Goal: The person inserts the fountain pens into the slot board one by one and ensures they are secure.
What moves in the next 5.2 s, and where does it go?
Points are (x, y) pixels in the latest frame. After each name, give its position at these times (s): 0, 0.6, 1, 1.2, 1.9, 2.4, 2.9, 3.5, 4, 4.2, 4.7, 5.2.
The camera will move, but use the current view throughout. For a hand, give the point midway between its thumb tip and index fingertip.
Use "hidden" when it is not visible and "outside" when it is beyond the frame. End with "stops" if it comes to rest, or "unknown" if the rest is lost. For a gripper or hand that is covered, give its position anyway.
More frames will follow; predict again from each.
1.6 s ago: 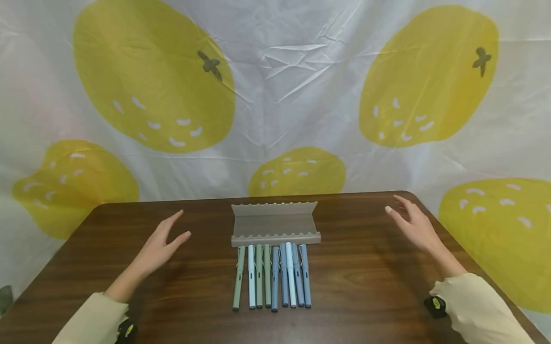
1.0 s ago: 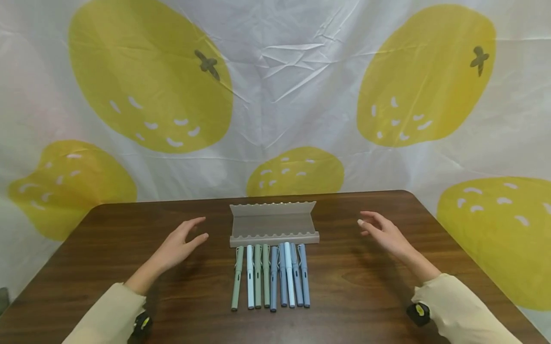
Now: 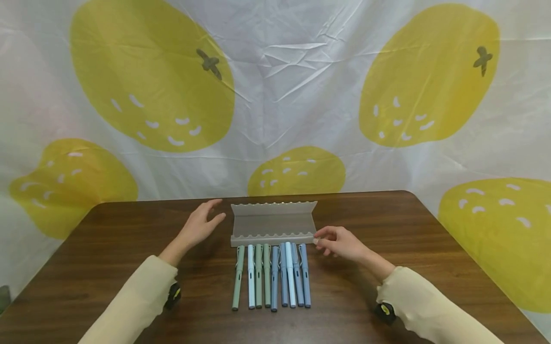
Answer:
blue fountain pen: (306, 275) (306, 275) (310, 277) (309, 278) (314, 275) (315, 256) (317, 236) (315, 212) (314, 208) (315, 207) (314, 211) (312, 210)
left hand: (230, 205) (235, 201) (238, 200) stops
right hand: (316, 236) (304, 245) (305, 247) (304, 248) (304, 242) (309, 224) (313, 207) (314, 188) (314, 185) (315, 184) (313, 189) (311, 189)

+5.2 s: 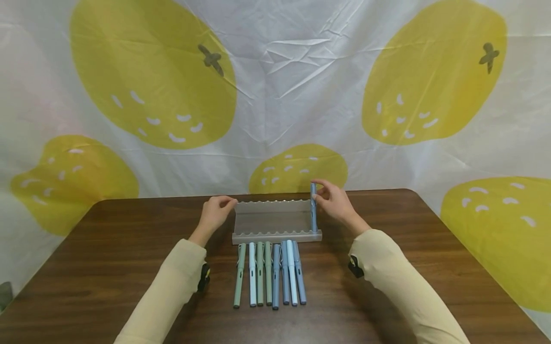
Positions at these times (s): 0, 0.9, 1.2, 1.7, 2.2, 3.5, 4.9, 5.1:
blue fountain pen: (300, 272) (300, 272) (300, 272) (300, 272) (300, 272) (301, 274) (313, 279) (314, 275)
right hand: (312, 187) (318, 184) (316, 190) (310, 210) (302, 233) (298, 246) (300, 246) (301, 242)

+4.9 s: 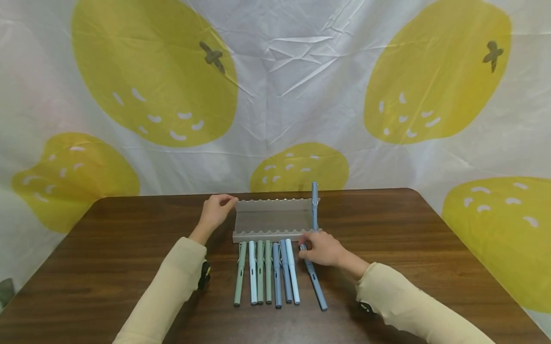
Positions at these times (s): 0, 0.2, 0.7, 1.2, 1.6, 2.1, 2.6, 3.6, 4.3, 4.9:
blue fountain pen: (313, 277) (314, 274) (313, 270) (311, 251) (313, 234) (311, 218) (310, 205) (308, 208) stops
right hand: (301, 245) (302, 241) (301, 236) (303, 219) (308, 204) (309, 191) (312, 180) (308, 187) stops

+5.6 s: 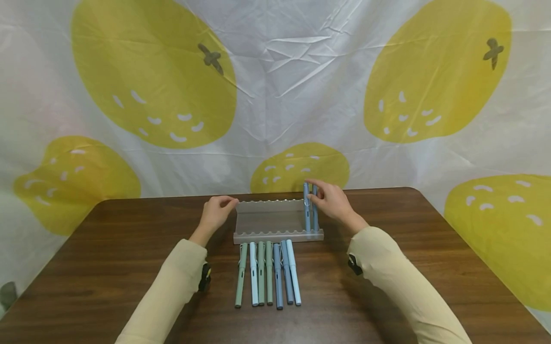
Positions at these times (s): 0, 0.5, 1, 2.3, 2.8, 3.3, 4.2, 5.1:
light blue fountain pen: (294, 272) (294, 272) (294, 272) (301, 275) (310, 280) (313, 277) (318, 260) (309, 228)
right hand: (307, 186) (308, 194) (303, 219) (294, 245) (296, 250) (297, 245) (302, 230) (305, 200)

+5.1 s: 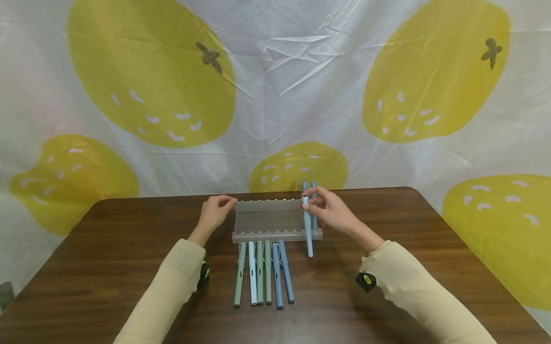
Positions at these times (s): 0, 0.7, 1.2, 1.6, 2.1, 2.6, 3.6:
light blue fountain pen: (308, 227) (308, 205) (302, 205) (300, 210) stops
right hand: (304, 200) (309, 181) (304, 185) (301, 190) stops

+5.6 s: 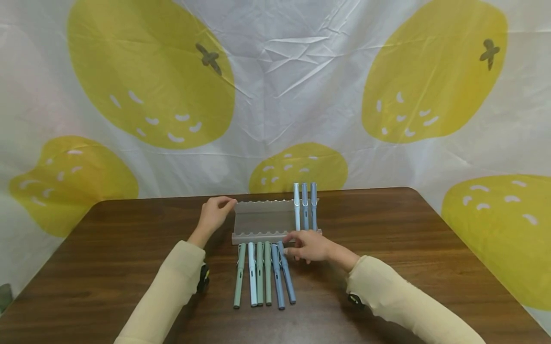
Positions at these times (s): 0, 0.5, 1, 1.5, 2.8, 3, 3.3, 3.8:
blue fountain pen: (287, 272) (288, 273) (293, 275) (285, 280) (289, 282) (289, 282) (296, 279) (296, 264)
right hand: (287, 243) (286, 247) (286, 247) (284, 250) (285, 251) (287, 250) (290, 247) (290, 231)

